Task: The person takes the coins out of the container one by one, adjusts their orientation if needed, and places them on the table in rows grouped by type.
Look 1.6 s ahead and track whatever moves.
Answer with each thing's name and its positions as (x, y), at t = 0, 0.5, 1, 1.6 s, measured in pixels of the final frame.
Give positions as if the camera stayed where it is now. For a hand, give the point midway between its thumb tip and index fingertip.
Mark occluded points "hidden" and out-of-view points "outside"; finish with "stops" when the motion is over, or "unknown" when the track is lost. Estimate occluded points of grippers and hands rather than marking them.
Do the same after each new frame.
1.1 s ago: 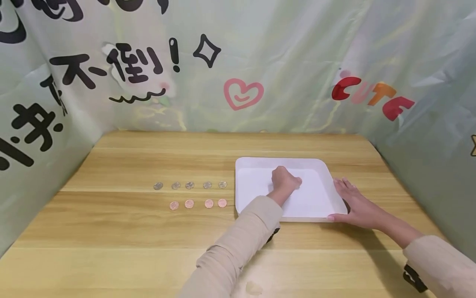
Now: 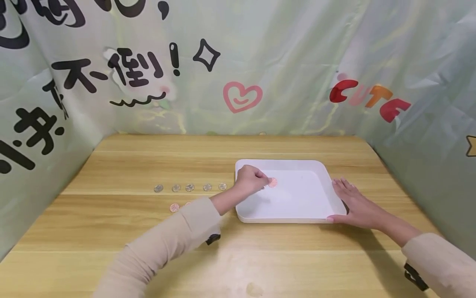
copper coin: (273, 182) (241, 182) (218, 185) (183, 189)
left hand: (275, 182) (242, 183) (218, 187) (183, 190)

